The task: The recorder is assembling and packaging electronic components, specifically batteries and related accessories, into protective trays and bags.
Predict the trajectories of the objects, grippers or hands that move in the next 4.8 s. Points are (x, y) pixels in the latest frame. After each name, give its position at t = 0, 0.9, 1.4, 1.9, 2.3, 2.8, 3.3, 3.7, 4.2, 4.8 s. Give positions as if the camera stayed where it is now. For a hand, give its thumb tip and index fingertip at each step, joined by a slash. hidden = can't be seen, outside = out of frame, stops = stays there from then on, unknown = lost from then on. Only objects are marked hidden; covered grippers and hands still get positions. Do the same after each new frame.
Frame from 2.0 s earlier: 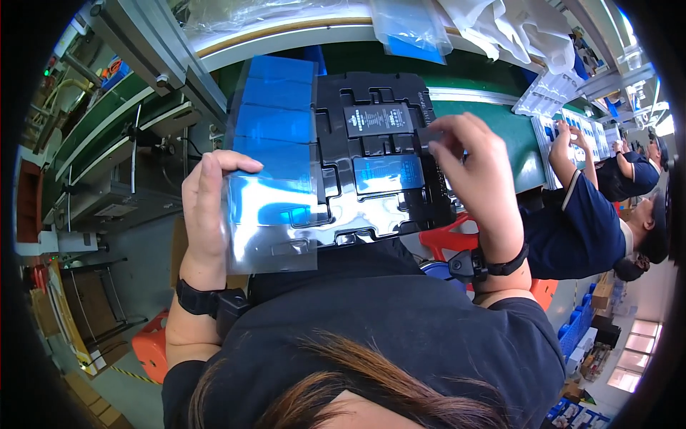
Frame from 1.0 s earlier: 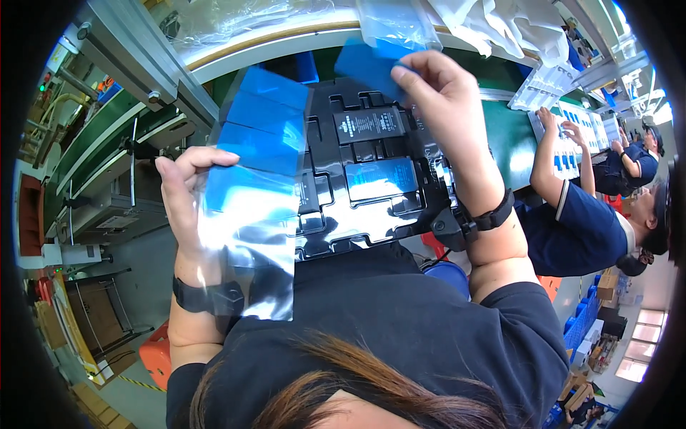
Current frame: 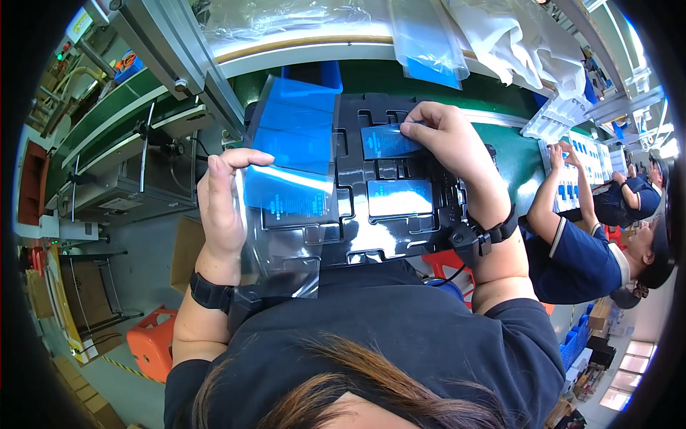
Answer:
clear backing sheet with blue films: (289, 184) (288, 184) (288, 181) (289, 182) (288, 181) (305, 189) (206, 174) (167, 204) (179, 199) (185, 203)
blue protective film: hidden hidden hidden hidden hidden hidden (311, 64) (295, 149) (296, 203) (299, 202)
left hand: (206, 158)/(263, 159) (215, 156)/(262, 162) (215, 158)/(264, 162) (217, 158)/(263, 162) (220, 156)/(266, 161) (283, 179)/(280, 116) (117, 194)/(158, 187) (112, 223)/(136, 200) (127, 213)/(148, 193) (134, 211)/(156, 195)

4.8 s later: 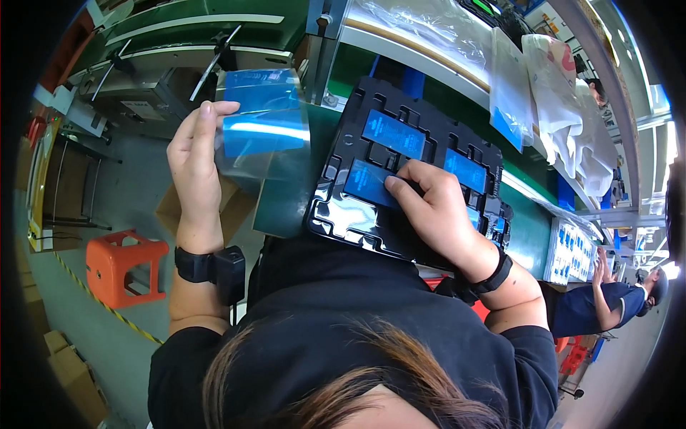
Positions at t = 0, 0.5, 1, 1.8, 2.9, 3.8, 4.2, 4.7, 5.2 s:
clear backing sheet with blue films: (263, 129) (265, 130) (269, 131) (301, 128) (335, 200) (272, 161) (271, 156) stops
blue protective film: (372, 183) (371, 182) (371, 183) (367, 182) (319, 135) (396, 156) (390, 156) (380, 171) (378, 176)
left hand: (203, 107)/(231, 105) (208, 107)/(236, 108) (211, 105)/(240, 106) (246, 87)/(274, 90) (340, 151)/(346, 152) (227, 111)/(240, 126) (227, 118)/(239, 128) (232, 116)/(245, 126) (232, 115)/(245, 126)
right hand: (393, 183)/(403, 186) (393, 179)/(403, 182) (389, 185)/(403, 181) (400, 214)/(401, 189) (376, 207)/(383, 187) (421, 170)/(426, 166) (410, 168)/(413, 159) (398, 165)/(407, 170) (390, 169)/(401, 177)

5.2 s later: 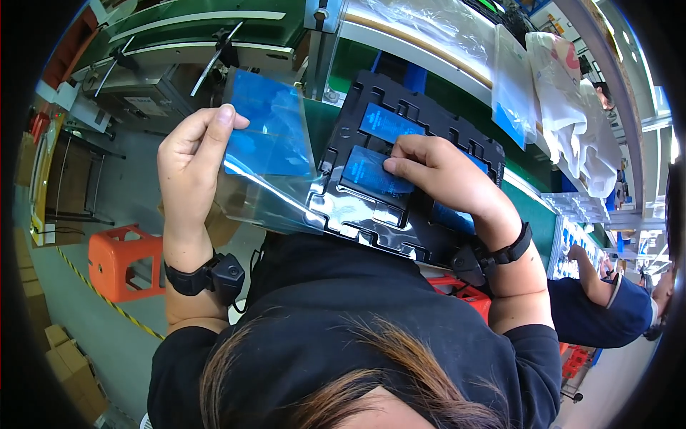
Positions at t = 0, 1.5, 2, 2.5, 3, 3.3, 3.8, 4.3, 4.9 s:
clear backing sheet with blue films: (270, 148) (265, 150) (361, 175) (354, 177) (368, 161) (369, 162) (370, 159) (361, 161) (367, 160)
blue protective film: (475, 163) (475, 163) (487, 160) (541, 209) (521, 243) (500, 231) (498, 222) stops
blue protective film: (377, 172) (377, 180) (426, 208) (465, 232) (470, 243) (456, 235) (453, 234) stops
black plastic tray of batteries: (416, 174) (416, 174) (431, 173) (501, 222) (496, 244) (476, 232) (475, 228) stops
left hand: (229, 108)/(242, 119) (205, 110)/(227, 120) (327, 158)/(335, 154) (331, 115)/(338, 112) (350, 116)/(357, 114) (349, 119)/(356, 117) (346, 117)/(353, 114) (342, 119)/(349, 115) (349, 117)/(356, 114)
right hand: (388, 164)/(400, 172) (494, 168)/(502, 166) (504, 229)/(517, 194) (554, 263)/(557, 237) (523, 277)/(527, 262) (500, 256)/(506, 255) (498, 246)/(508, 246) (499, 249)/(504, 256) (496, 247)/(499, 256)

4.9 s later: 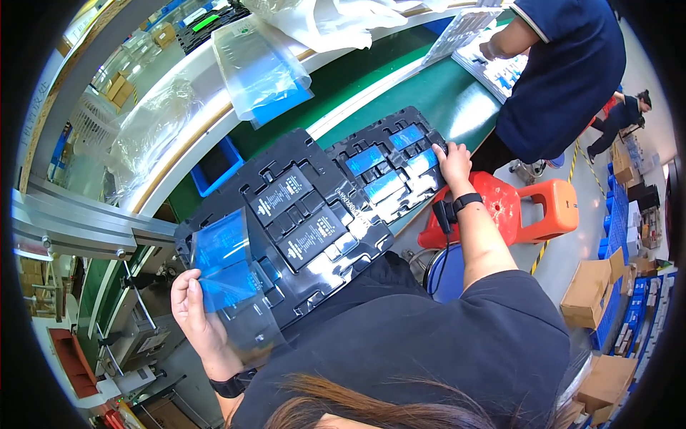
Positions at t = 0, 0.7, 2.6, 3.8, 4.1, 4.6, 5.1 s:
clear backing sheet with blue films: (260, 73) (260, 73) (251, 62) (254, 70) (255, 66) (250, 70) (252, 120)
right hand: (434, 146)/(448, 145) (308, 95)/(306, 83) (279, 84)/(267, 78) (302, 102)/(286, 92) (300, 91)/(283, 81) (294, 104)/(284, 95) (289, 157)/(264, 150)

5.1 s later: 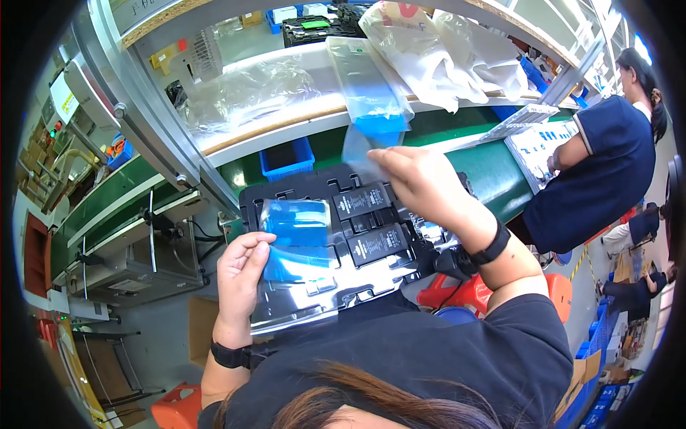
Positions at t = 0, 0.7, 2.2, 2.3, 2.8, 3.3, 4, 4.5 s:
clear backing sheet with blue films: (298, 255) (298, 247) (340, 160) (343, 188) (304, 235) (300, 244) (254, 253) (159, 266)
clear backing sheet with blue films: (375, 129) (301, 228) (281, 232) (274, 224) (294, 207) (293, 217) (250, 229) (134, 246)
blue protective film: hidden hidden hidden hidden hidden hidden (279, 139) (277, 205)
left hand: (261, 244)/(269, 236) (284, 235)/(286, 229) (258, 232)/(258, 219) (250, 229)/(249, 213) (266, 238)/(265, 214) (274, 228)/(268, 254) (221, 253)/(223, 267) (131, 292)/(139, 284)
right hand: (392, 171)/(375, 156) (346, 302)/(300, 248) (368, 157)/(360, 140) (365, 179)/(355, 164) (325, 225)/(318, 214) (322, 220)/(320, 207) (321, 120)/(324, 123) (295, 184)/(301, 184)

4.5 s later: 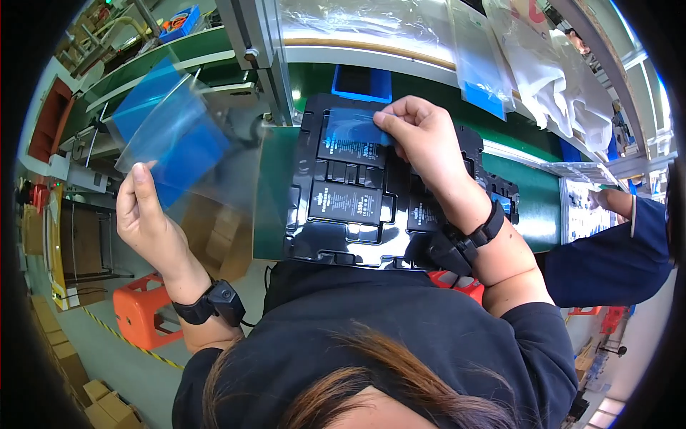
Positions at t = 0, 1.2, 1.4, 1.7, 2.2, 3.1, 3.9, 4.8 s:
clear backing sheet with blue films: (182, 148) (201, 147) (204, 146) (204, 145) (253, 157) (338, 162) (295, 189) (188, 240)
clear backing sheet with blue films: (161, 116) (179, 114) (181, 113) (187, 113) (228, 116) (330, 168) (294, 181) (188, 240)
blue protective film: (358, 129) (351, 147) (350, 148) (349, 148) (357, 150) stops
blue protective film: hidden hidden hidden hidden hidden hidden (392, 95) (469, 71)
left hand: (136, 170)/(149, 163) (160, 163)/(174, 156) (163, 162)/(176, 155) (167, 160)/(178, 153) (210, 177)/(211, 160) (304, 186)/(296, 184) (265, 184)/(260, 182) (177, 243)/(178, 244)
right hand: (379, 116)/(382, 119) (373, 135)/(377, 139) (373, 135)/(377, 140) (371, 140)/(378, 141) (399, 127)/(395, 94) (386, 166)/(398, 136) (439, 102)/(433, 87) (483, 93)/(473, 83)

